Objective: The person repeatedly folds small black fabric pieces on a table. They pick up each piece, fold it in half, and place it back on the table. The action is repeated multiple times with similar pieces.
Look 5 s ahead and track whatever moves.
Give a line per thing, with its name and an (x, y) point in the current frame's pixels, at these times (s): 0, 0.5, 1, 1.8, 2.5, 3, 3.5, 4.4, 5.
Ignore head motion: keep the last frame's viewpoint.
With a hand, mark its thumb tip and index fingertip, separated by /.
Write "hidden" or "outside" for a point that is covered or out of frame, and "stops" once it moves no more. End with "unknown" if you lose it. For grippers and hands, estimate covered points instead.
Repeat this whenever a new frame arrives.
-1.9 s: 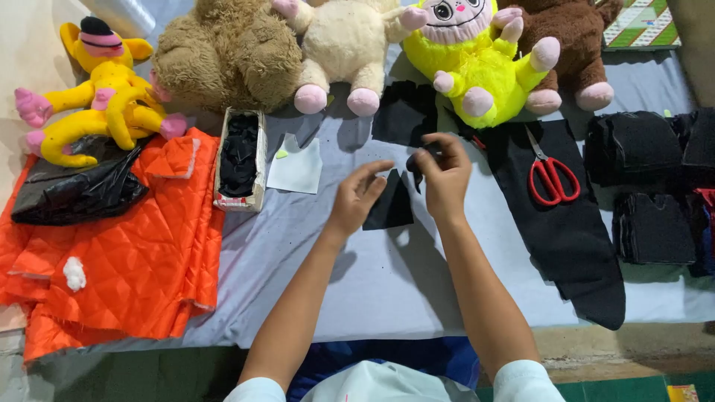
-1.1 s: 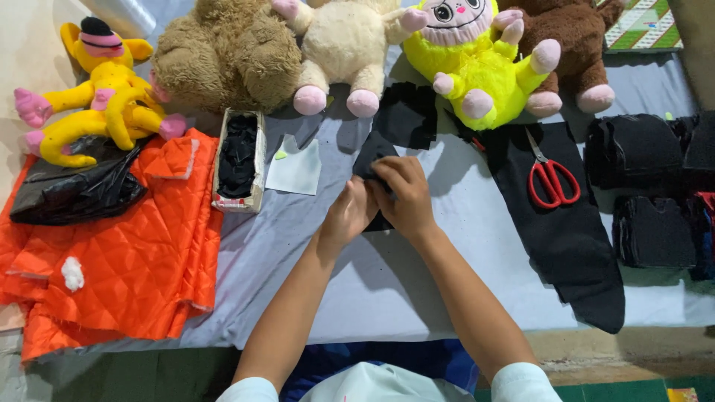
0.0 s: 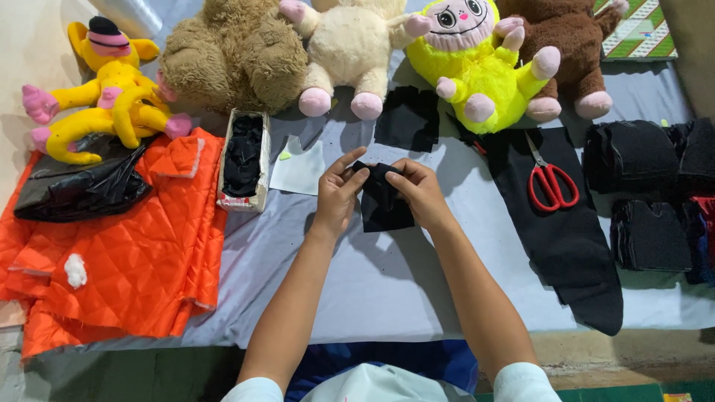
small black fabric piece: (379, 184) (380, 184) (384, 190) (385, 201) (385, 203) (387, 203) (388, 204) (388, 215) (388, 215)
left hand: (368, 172)/(362, 148) (358, 169)/(358, 151) (370, 174)/(368, 153) (371, 194)/(374, 174) (372, 188)/(373, 168) (373, 187)/(373, 166) (376, 197)/(373, 169) (374, 181)/(376, 181) (362, 166)/(380, 162)
right hand: (390, 175)/(388, 180) (376, 186)/(379, 175) (394, 165)/(393, 184) (401, 195)/(397, 191) (404, 191)/(404, 186) (406, 189)/(404, 178) (405, 191)/(406, 177) (414, 153)/(412, 151) (392, 200)/(387, 200)

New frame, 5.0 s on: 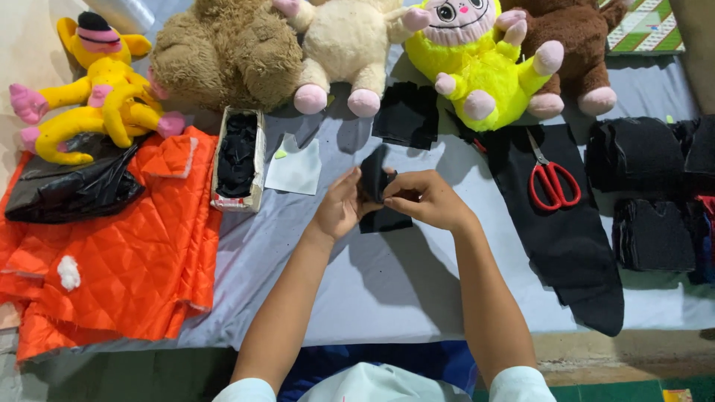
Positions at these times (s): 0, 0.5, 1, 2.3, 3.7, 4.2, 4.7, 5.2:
small black fabric piece: (374, 174) (376, 189) (371, 179) (385, 205) (387, 196) (381, 197) (381, 211) (381, 210)
left hand: (361, 166)/(379, 162) (373, 184)/(376, 169) (358, 170)/(360, 155) (374, 190)/(367, 155) (379, 180)/(380, 179) (364, 172)/(367, 172) (369, 194)/(367, 190) (366, 195)/(362, 187)
right hand: (392, 200)/(386, 201) (384, 180)/(382, 184) (394, 177)/(393, 180) (398, 178)/(385, 163) (401, 176)/(398, 169) (389, 174)/(388, 177) (396, 200)/(393, 191) (401, 192)/(394, 177)

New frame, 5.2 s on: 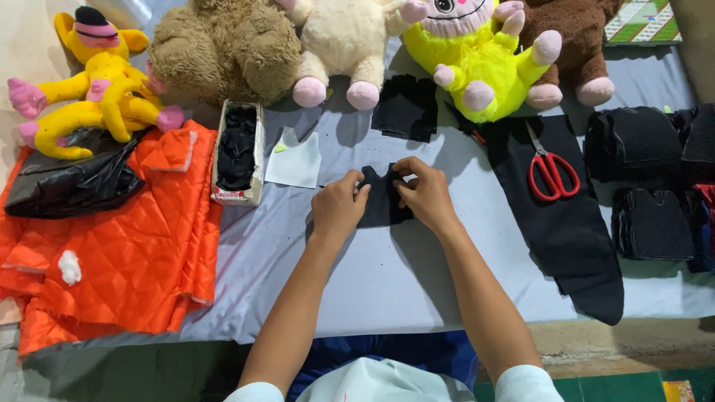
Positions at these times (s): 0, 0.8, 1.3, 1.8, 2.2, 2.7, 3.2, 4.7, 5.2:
small black fabric piece: hidden hidden hidden hidden hidden (381, 178) (362, 175) (382, 186) (386, 204)
left hand: (364, 188)/(360, 180) (366, 187)/(358, 171) (361, 175)/(357, 171) (365, 171)/(364, 173) (370, 172)/(371, 176) (346, 163)/(390, 169) (368, 182)/(369, 170) (368, 174)/(373, 169) (367, 190)/(369, 186)
right hand: (399, 184)/(392, 169) (398, 180)/(402, 153) (405, 166)/(411, 150) (411, 133)/(415, 131) (414, 132)/(412, 129) (391, 183)/(383, 186) (375, 182)/(372, 165) (388, 167)/(389, 168) (395, 187)/(396, 184)

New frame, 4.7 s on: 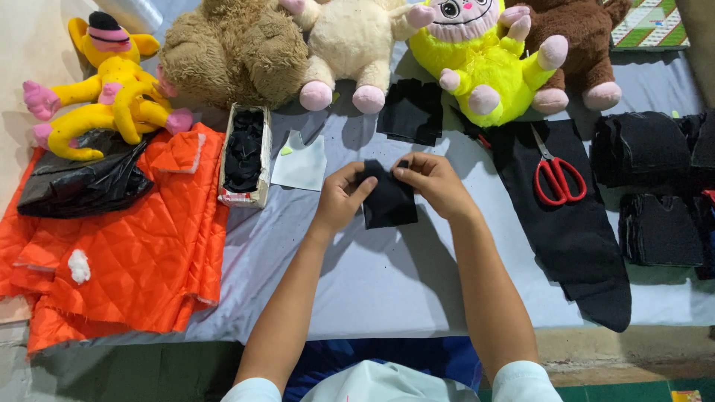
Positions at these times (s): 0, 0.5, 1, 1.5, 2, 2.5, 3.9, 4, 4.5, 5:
small black fabric piece: (388, 190) (391, 208) (386, 201) (382, 201) (382, 202) (385, 196) stops
small black fabric piece: hidden hidden hidden hidden hidden hidden hidden hidden (410, 110) (365, 144)
left hand: (373, 178)/(378, 173) (372, 193)/(374, 189) (370, 178)/(368, 176) (368, 176)/(365, 175) (369, 175)/(366, 173) (362, 167)/(360, 167) (362, 170)/(361, 173) (361, 169)/(361, 172) (357, 151)/(362, 154) (369, 147)/(366, 142)
right hand: (394, 171)/(394, 172) (400, 191)/(402, 188) (402, 185)/(403, 182) (405, 177)/(407, 176) (405, 177)/(406, 176) (414, 141)/(415, 132) (420, 140)/(417, 135) (424, 137)/(419, 132) (424, 126)/(420, 122) (395, 147)/(395, 137)

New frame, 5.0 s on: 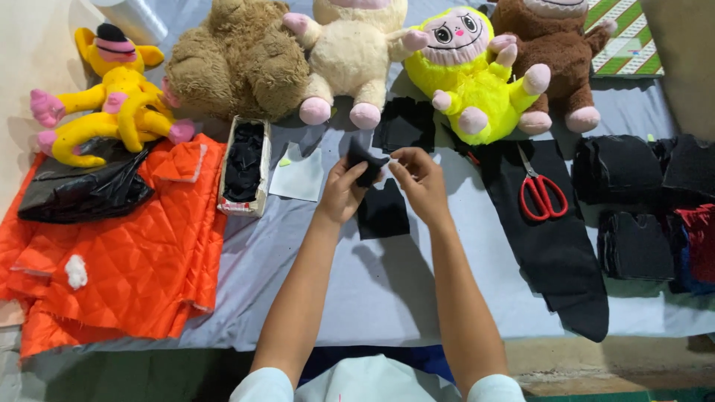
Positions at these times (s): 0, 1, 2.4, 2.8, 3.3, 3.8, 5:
small black fabric piece: (365, 161) (387, 186) (386, 209) (385, 210) (384, 209) (386, 207) hidden
left hand: (368, 164)/(366, 158) (380, 178)/(372, 178) (365, 206)/(373, 194) (362, 206)/(369, 193) (360, 204)/(366, 186) (381, 235)/(381, 225) (372, 224)/(372, 209)
right hand: (393, 164)/(393, 155) (408, 178)/(405, 166) (405, 196)/(399, 186) (397, 192)/(391, 182) (399, 190)/(394, 175) (404, 217)/(410, 215) (393, 203)/(397, 204)

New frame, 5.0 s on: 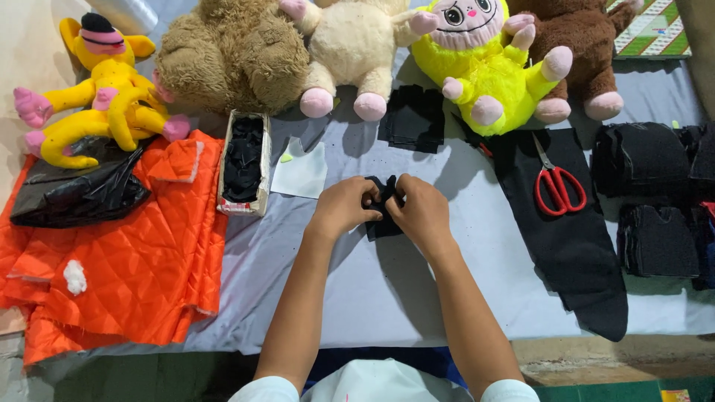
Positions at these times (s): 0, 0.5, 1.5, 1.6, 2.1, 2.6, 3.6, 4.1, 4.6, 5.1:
small stack of black fabric pieces: (383, 207) (378, 206) (402, 190) (399, 189) (394, 193) (406, 188) (438, 195) (548, 218) (658, 240) (673, 239)
left hand: (375, 221)/(375, 205) (373, 220)/(373, 202) (390, 174)/(393, 177) (389, 172)/(391, 173) (394, 172)/(395, 169) (388, 173)/(379, 146) (418, 176)/(425, 166) (507, 191)/(519, 176) (607, 218)/(626, 199) (631, 231)/(641, 203)
right hand: (397, 198)/(401, 199) (386, 211)/(388, 209) (419, 174)/(421, 177) (420, 172)/(421, 174) (412, 166)/(401, 175) (414, 161)/(413, 170) (434, 163)/(428, 166) (538, 178)/(535, 175) (644, 199)/(644, 196) (654, 220)/(657, 213)

